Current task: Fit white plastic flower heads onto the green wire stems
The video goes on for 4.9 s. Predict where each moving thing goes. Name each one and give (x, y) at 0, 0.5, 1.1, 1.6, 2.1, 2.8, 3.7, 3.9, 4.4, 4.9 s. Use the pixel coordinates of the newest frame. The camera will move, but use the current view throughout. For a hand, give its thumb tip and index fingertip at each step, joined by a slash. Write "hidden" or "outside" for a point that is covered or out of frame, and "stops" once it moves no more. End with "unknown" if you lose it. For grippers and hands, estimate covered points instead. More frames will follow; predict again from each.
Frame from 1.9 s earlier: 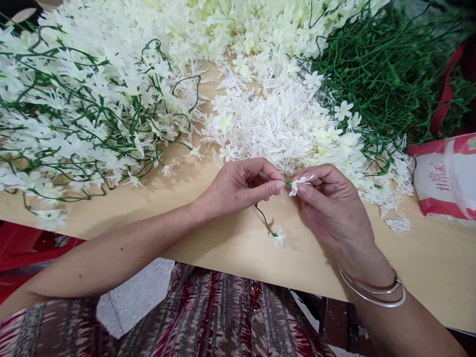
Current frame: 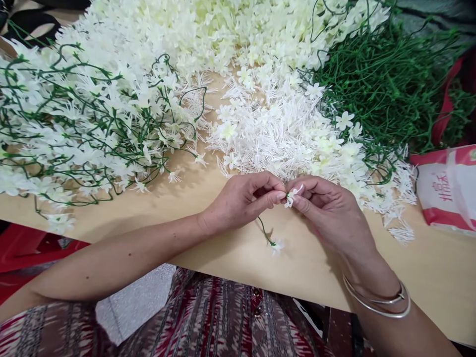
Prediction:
white plastic flower head: (291, 197) (301, 183) hidden hidden hidden hidden hidden hidden hidden hidden
white plastic flower head: hidden hidden hidden hidden (287, 180) (282, 177) (298, 189) (299, 189) (300, 191) (293, 191)
left hand: (287, 198)/(282, 200) (302, 188)/(284, 188) (249, 140)/(266, 122) (269, 167)/(272, 165) (278, 181)/(278, 178) (285, 179)/(273, 173) (294, 194)/(290, 192) (296, 196)/(294, 195) (296, 197)/(299, 194) (299, 198)/(288, 190)
right hand: (284, 199)/(292, 199) (296, 195)/(302, 187) (298, 190)/(298, 193) (301, 190)/(297, 194) (298, 185)/(293, 184) (312, 188)/(318, 183) (291, 193)/(311, 189) (296, 191)/(310, 182) (296, 189)/(299, 190) (292, 187)/(295, 192)

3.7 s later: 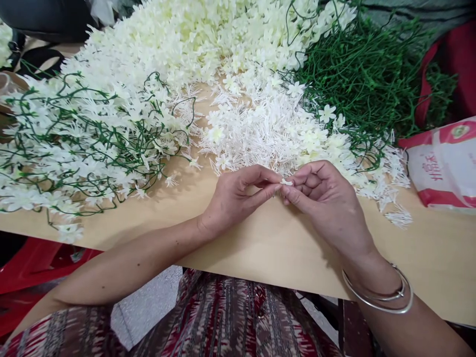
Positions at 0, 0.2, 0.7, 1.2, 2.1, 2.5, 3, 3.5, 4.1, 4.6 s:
white plastic flower head: (286, 182) (287, 182) (288, 184) (281, 185) (290, 181) (289, 184) (277, 194) (252, 213) (252, 211) (262, 204)
small bunch of green wire stems: hidden hidden hidden hidden hidden hidden hidden hidden (319, 77) (275, 154)
left hand: (282, 187)/(279, 186) (283, 189)/(283, 188) (283, 190)/(287, 187) (286, 190)/(277, 184) (280, 187)/(282, 184) (267, 173)/(268, 171) (268, 152)/(275, 145) (278, 96)/(287, 91) (315, 79)/(321, 82) (250, 167)/(259, 168)
right hand: (280, 186)/(298, 181) (284, 184)/(297, 174) (284, 182)/(287, 184) (280, 181)/(284, 186) (293, 182)/(291, 183) (288, 186)/(291, 188) (279, 192)/(273, 198) (260, 207)/(250, 216) (260, 207)/(249, 216) (267, 201)/(259, 205)

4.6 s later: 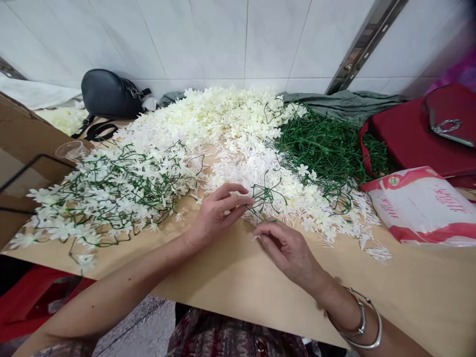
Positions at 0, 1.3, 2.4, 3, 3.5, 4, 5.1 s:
white plastic flower head: (257, 237) (282, 191) (264, 223) (265, 225) (262, 222) (259, 221) (259, 219)
green wire stem: hidden (247, 230) (253, 218) (253, 216) (243, 235) stops
left hand: (245, 206)/(252, 207) (252, 227)/(265, 231) (253, 215)/(251, 217) (257, 211)/(250, 217) (261, 220)/(256, 221) stops
right hand: (261, 235)/(254, 238) (281, 193)/(283, 184) (264, 223)/(267, 222) (262, 224)/(265, 224) stops

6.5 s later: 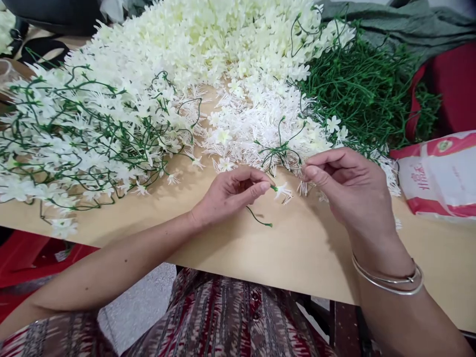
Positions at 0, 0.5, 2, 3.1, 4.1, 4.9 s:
white plastic flower head: (282, 191) (280, 217) stops
white plastic flower head: (225, 165) (225, 165) (247, 161) (267, 179) (275, 183) (284, 183)
left hand: (272, 186)/(269, 189) (273, 204)/(277, 193) (255, 168)/(247, 158) (270, 180)/(255, 186) (277, 189)/(273, 184) (266, 191)/(276, 178)
right hand: (303, 168)/(307, 167) (289, 193)/(291, 201) (280, 186)/(278, 185) (273, 191)/(286, 190) (278, 186)/(287, 188) (285, 182)/(287, 185)

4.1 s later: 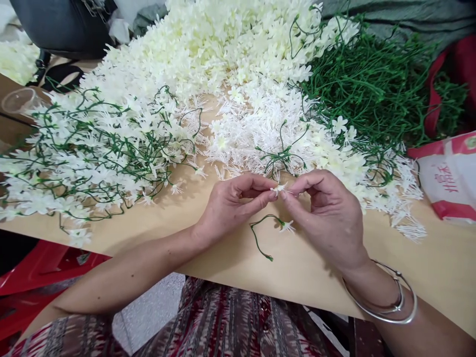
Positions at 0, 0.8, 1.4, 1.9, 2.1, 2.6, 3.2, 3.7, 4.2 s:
white plastic flower head: (286, 226) (286, 226) (290, 226) (309, 243) (301, 240) (279, 229) (271, 232) (274, 233) (273, 225)
green wire stem: (252, 227) (252, 227) (272, 239) (292, 229) (302, 262) (254, 224) (254, 225) (254, 229) (254, 220)
white plastic flower head: (279, 189) (288, 191) (308, 179) (311, 177) (316, 173) (289, 195) (283, 202) (279, 203) (282, 200)
left hand: (281, 197)/(277, 190) (270, 199)/(279, 186) (276, 261)/(276, 262) (290, 274)/(282, 270) (301, 267)/(295, 269) (276, 197)/(270, 196) (278, 206)/(276, 204) (279, 205)/(274, 205) (282, 203)/(275, 198)
right hand: (282, 193)/(291, 196) (290, 189)/(292, 193) (300, 180)/(308, 173) (305, 180)/(314, 176) (310, 175)/(318, 171) (285, 193)/(288, 192) (273, 207)/(284, 204) (271, 207)/(280, 205) (273, 204)/(284, 199)

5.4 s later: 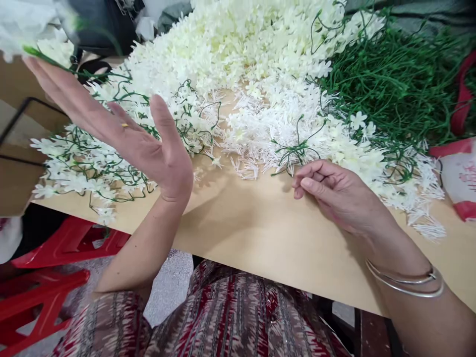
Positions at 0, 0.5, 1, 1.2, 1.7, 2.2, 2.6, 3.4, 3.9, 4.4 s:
green wire stem: hidden hidden hidden hidden (270, 180) (262, 151) (285, 209) (273, 206) (268, 198) (268, 198)
white plastic flower head: hidden hidden hidden hidden hidden hidden hidden (303, 167) (291, 159) (293, 159)
right hand: (298, 181)/(298, 178) (291, 184)/(293, 183) (287, 186)/(278, 176) (288, 183)/(279, 184) (287, 187)/(284, 187) (327, 163)/(320, 165) (336, 157)/(334, 156) (310, 171)/(311, 171) (329, 158)/(326, 155) (332, 158)/(328, 159)

